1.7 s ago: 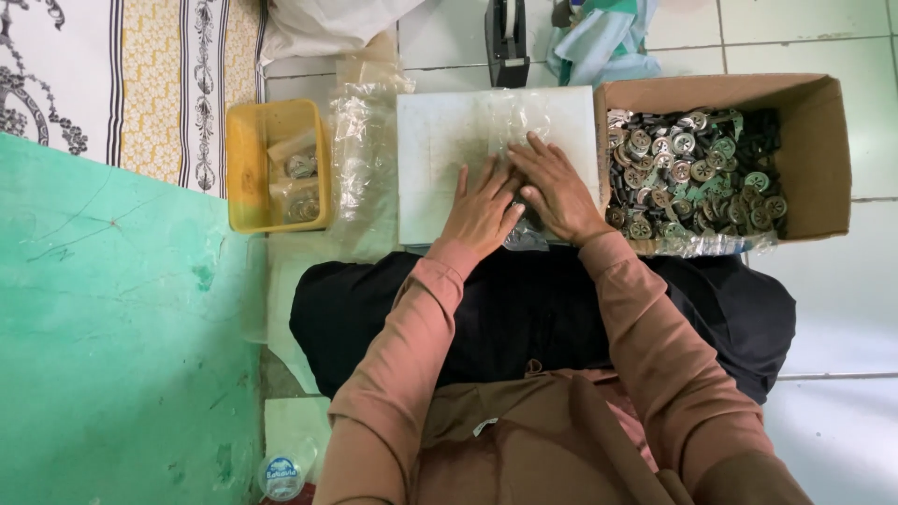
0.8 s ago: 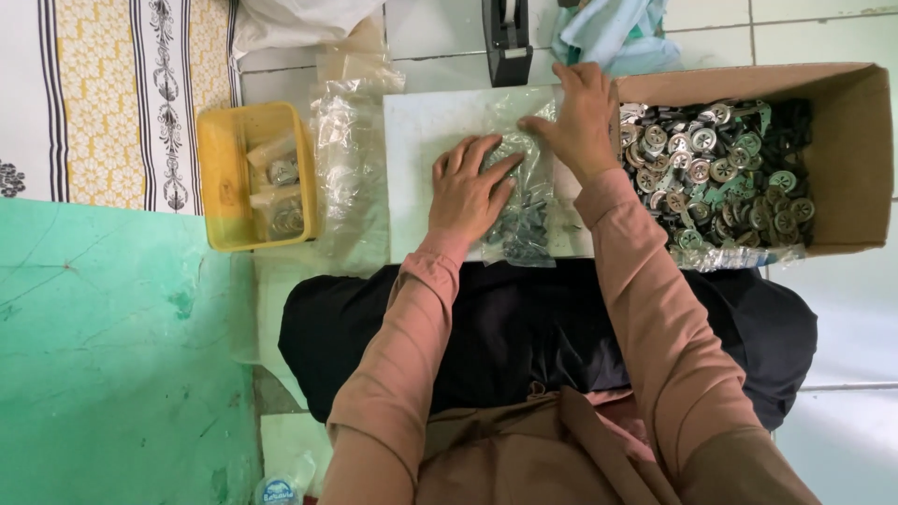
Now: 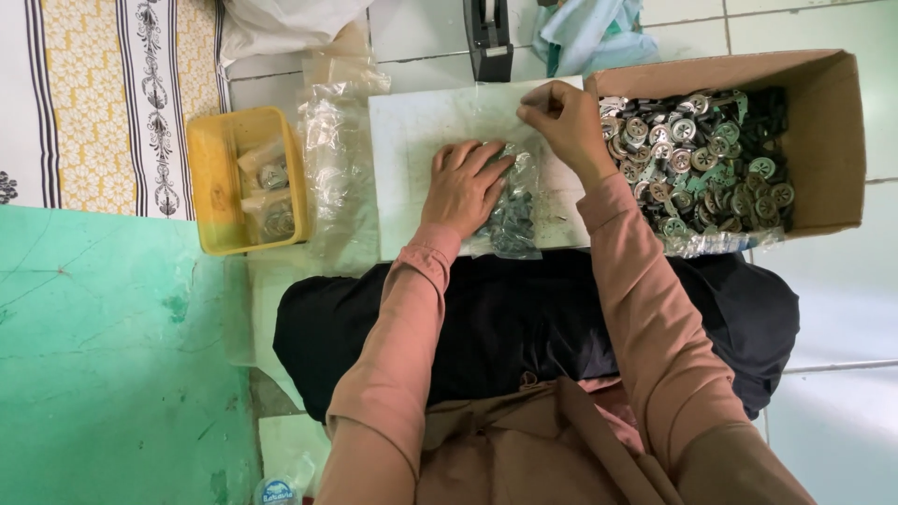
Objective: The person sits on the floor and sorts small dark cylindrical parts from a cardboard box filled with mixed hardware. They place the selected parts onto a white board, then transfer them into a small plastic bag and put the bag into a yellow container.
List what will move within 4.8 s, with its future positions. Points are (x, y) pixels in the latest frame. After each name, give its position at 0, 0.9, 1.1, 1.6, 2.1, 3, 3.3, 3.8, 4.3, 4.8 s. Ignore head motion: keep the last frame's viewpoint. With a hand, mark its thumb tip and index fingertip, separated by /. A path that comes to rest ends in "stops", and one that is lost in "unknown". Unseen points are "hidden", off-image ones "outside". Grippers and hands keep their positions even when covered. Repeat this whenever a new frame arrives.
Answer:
small clear bag of dark parts: (512, 199) (506, 203) (504, 207) (497, 216) (494, 194) (499, 222) (489, 197) (503, 228) (490, 196) (495, 194)
left hand: (503, 177)/(512, 160) (483, 163)/(479, 129) (485, 165)/(470, 122) (473, 180)/(468, 180) (463, 156)/(461, 148) (486, 212)/(479, 206) (471, 163)/(469, 153) (490, 200)/(487, 192) (460, 167)/(467, 159) (476, 202)/(481, 183)
right hand: (517, 110)/(525, 105) (544, 133)/(530, 126) (516, 162)/(525, 153) (518, 189)/(527, 178) (512, 154)/(509, 139) (525, 212)/(528, 196) (512, 163)/(514, 152) (528, 202)/(534, 189) (512, 158)/(507, 158) (517, 173)/(505, 170)

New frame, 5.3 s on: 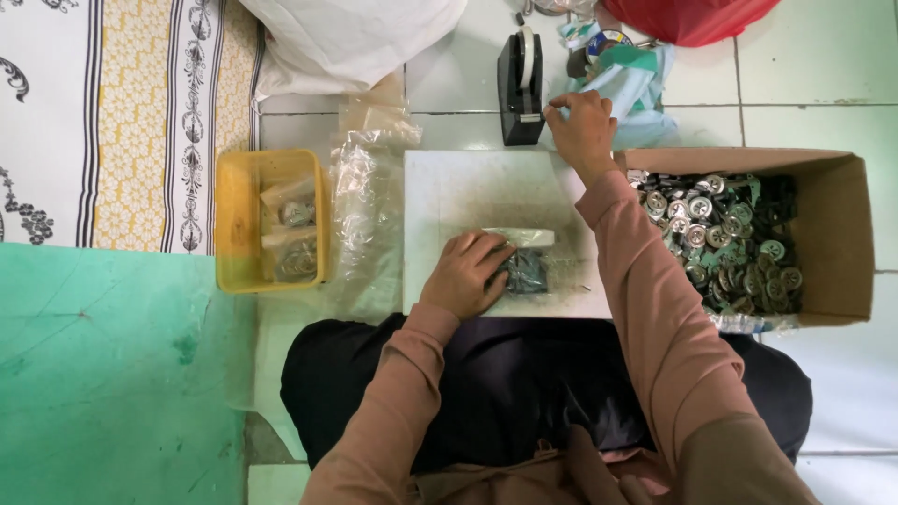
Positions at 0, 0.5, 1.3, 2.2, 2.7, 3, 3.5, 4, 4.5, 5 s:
small clear bag of dark parts: (523, 264) (518, 264) (519, 261) (519, 261) (518, 257) (507, 287) (449, 309) (423, 309) (363, 284) (273, 242)
left hand: (509, 273)/(510, 251) (506, 274)/(511, 249) (504, 273)/(507, 251) (501, 274)/(505, 255) (498, 286)/(503, 260) (499, 305)/(490, 268) (471, 306)/(443, 271) (431, 307)/(411, 275) (365, 294)/(339, 271) (266, 242)/(222, 213)
right hand: (550, 110)/(555, 109) (538, 106)/(538, 106) (534, 167)/(534, 159) (520, 241)/(532, 215) (511, 238)/(533, 231) (521, 268)/(533, 255) (439, 299)/(449, 283) (429, 316)/(439, 290) (373, 309)/(383, 257) (280, 249)/(277, 202)

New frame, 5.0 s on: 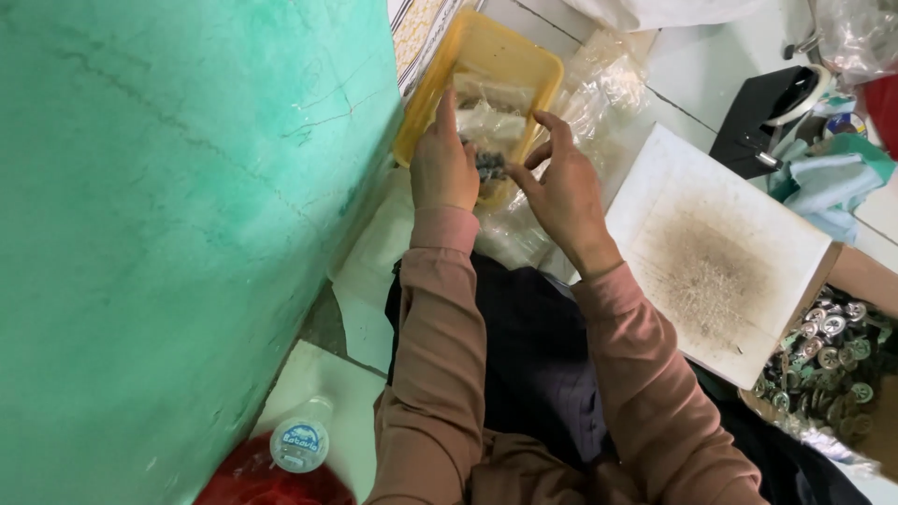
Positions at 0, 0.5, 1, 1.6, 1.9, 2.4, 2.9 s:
small clear bag of dark parts: (490, 151) (492, 158) (495, 155) (499, 158) (499, 155) (492, 168) (488, 171)
small clear bag of silver metal discs: (494, 98) (476, 109) (488, 89) (479, 113) (483, 107) stops
left hand: (467, 145)/(449, 88) (470, 144)/(482, 131) (468, 143)/(478, 132) (472, 148)/(475, 135) (470, 138)/(476, 132) (465, 137)/(454, 89) (464, 138)/(470, 85)
right hand: (507, 167)/(536, 116) (503, 104)/(502, 84) (533, 54)/(532, 36) (489, 107)/(502, 95) (525, 99)/(510, 70) (527, 97)/(514, 88) (504, 121)/(497, 116)

